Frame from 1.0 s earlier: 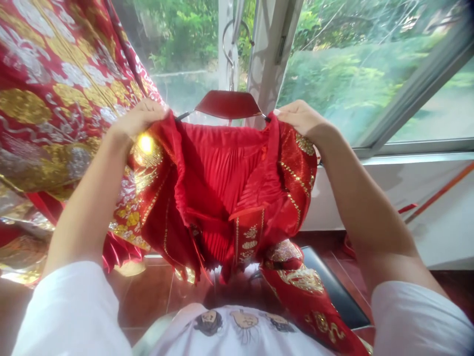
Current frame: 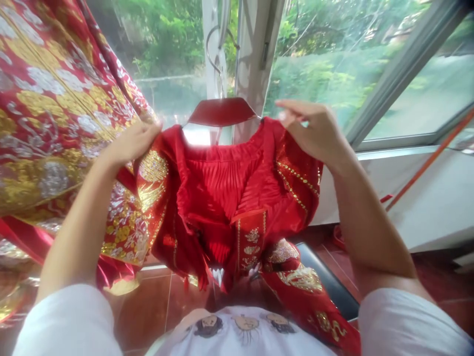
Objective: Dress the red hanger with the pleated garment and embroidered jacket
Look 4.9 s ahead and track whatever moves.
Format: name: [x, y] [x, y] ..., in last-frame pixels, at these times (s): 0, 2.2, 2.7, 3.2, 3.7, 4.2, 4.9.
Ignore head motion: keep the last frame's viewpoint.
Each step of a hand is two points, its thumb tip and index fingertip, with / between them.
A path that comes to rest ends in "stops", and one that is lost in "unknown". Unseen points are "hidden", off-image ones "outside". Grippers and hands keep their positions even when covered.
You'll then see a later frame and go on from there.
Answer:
red hanger: [221, 112] [210, 108] [216, 107] [215, 108] [213, 108] [237, 112] [224, 111]
red pleated skirt: hidden [228, 201] [243, 193] [220, 200] [224, 199] [237, 193] [226, 197]
right hand: [275, 120]/[266, 114] [290, 152]/[293, 149] [338, 120]/[342, 113] [266, 198]/[252, 164] [288, 158]/[297, 170] [297, 137]/[302, 151] [283, 128]/[295, 145]

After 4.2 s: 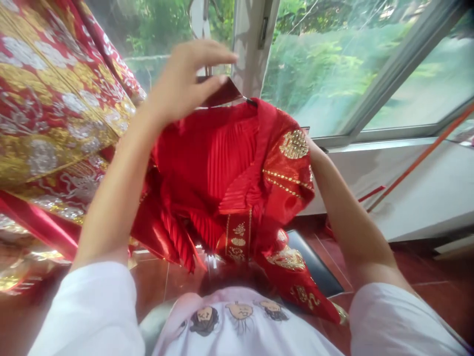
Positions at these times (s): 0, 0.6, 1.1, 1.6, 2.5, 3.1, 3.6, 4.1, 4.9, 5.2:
red hanger: [221, 92] [209, 91] stops
red pleated skirt: [226, 178] [211, 179] [207, 184] [204, 178] [221, 175] [216, 176] [215, 178] [218, 169] stops
left hand: [221, 88]/[234, 72] [148, 107]/[150, 132] [148, 106]/[139, 131] [123, 194]/[141, 193] [208, 215]/[209, 213] [209, 230]/[214, 233] [205, 226]/[204, 220] [208, 223]/[211, 227] [209, 204]/[211, 223] [213, 208]/[214, 214]
right hand: [286, 121]/[289, 136] [268, 111]/[279, 128] [266, 114]/[269, 134] [274, 200]/[269, 206] [206, 212]/[207, 215] [200, 227]/[205, 235] [204, 222]/[205, 231] [202, 213]/[203, 222] [209, 196]/[201, 201] [213, 205]/[208, 213]

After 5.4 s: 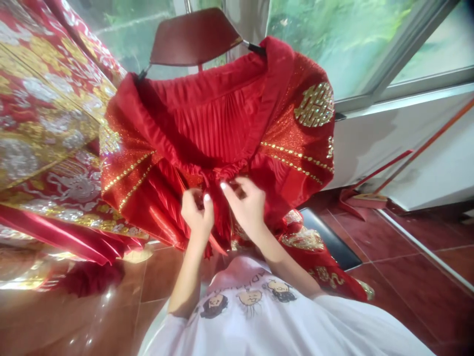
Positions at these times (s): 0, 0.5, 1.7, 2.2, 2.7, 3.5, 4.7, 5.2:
red pleated skirt: [218, 148] [218, 143] [222, 142] [221, 146] [221, 142] [220, 158] [218, 163] [220, 167]
left hand: [206, 194]/[203, 193] [224, 196]/[227, 209] [212, 186]/[200, 190] unknown
right hand: [225, 186]/[229, 186] [229, 191]/[229, 195] [217, 204]/[218, 206] [217, 205]/[218, 207] [222, 205]/[223, 206] [261, 152]/[253, 155] [274, 102]/[270, 106] [223, 136]/[212, 102]

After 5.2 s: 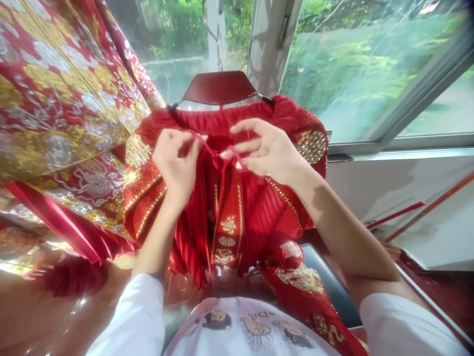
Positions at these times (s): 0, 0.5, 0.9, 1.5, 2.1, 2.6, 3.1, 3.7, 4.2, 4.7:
red pleated skirt: [226, 188] [226, 188] [228, 184] [225, 180] [226, 178] [224, 183] [231, 181] [226, 179] [229, 183] [230, 176]
left hand: [200, 138]/[199, 146] [218, 159]/[218, 163] [216, 166]/[218, 169] [207, 153]/[203, 152] [196, 155]/[194, 155] [170, 112]/[165, 119] [166, 125]/[158, 109] [141, 128]/[138, 155] [140, 133]/[146, 137] [156, 136]/[155, 129]
right hand: [233, 163]/[228, 133] [228, 157]/[217, 134] [228, 160]/[215, 136] [245, 149]/[240, 115] [248, 147]/[240, 126] [285, 118]/[283, 101] unknown

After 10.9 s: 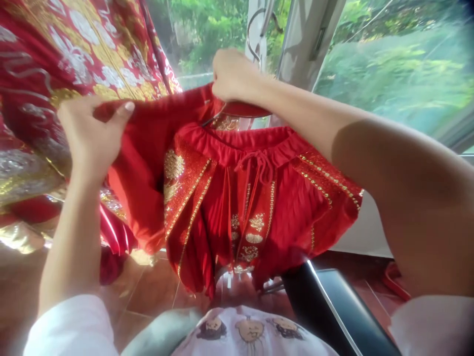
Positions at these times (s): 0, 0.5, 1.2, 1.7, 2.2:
red hanger: [241, 109] [241, 109] [249, 102] [261, 98] [262, 98]
red gold-embroidered jacket: [148, 158] [202, 201] [197, 189] [199, 194] [198, 193]
left hand: [131, 106]/[124, 122] [228, 132]/[224, 114] [223, 122]/[213, 124] [235, 123]/[233, 124] [235, 82]/[230, 93]

